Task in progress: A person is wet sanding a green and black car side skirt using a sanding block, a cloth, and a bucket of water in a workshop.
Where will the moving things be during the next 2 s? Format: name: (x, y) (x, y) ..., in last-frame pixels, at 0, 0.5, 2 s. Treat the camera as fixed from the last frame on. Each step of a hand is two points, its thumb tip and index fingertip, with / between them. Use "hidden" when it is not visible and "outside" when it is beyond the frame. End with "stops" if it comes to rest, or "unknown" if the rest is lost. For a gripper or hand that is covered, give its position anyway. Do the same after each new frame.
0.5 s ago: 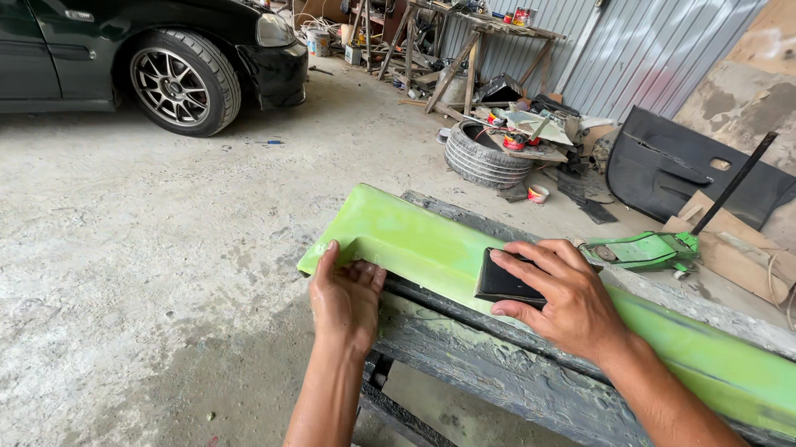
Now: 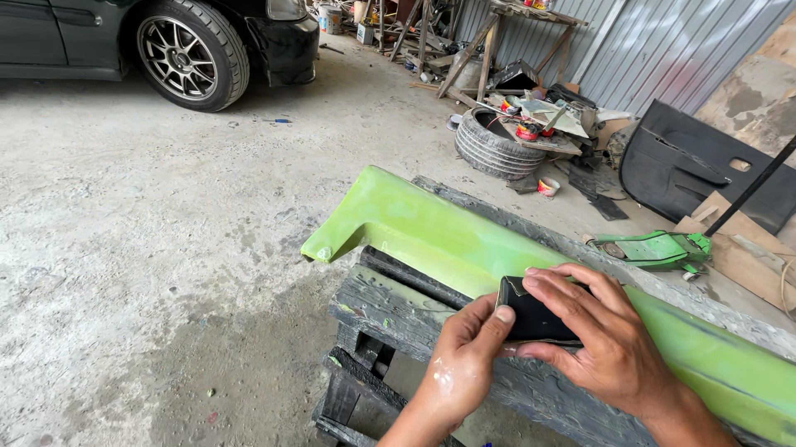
black sanding block: (537, 312) (553, 310) (494, 276)
green and black car side skirt: (485, 252) (485, 252) (461, 239)
left hand: (509, 310)/(531, 303) (486, 300)/(502, 295) (318, 240)/(324, 239)
right hand: (519, 349)/(528, 280) (534, 347)/(551, 278) (481, 305)/(480, 252)

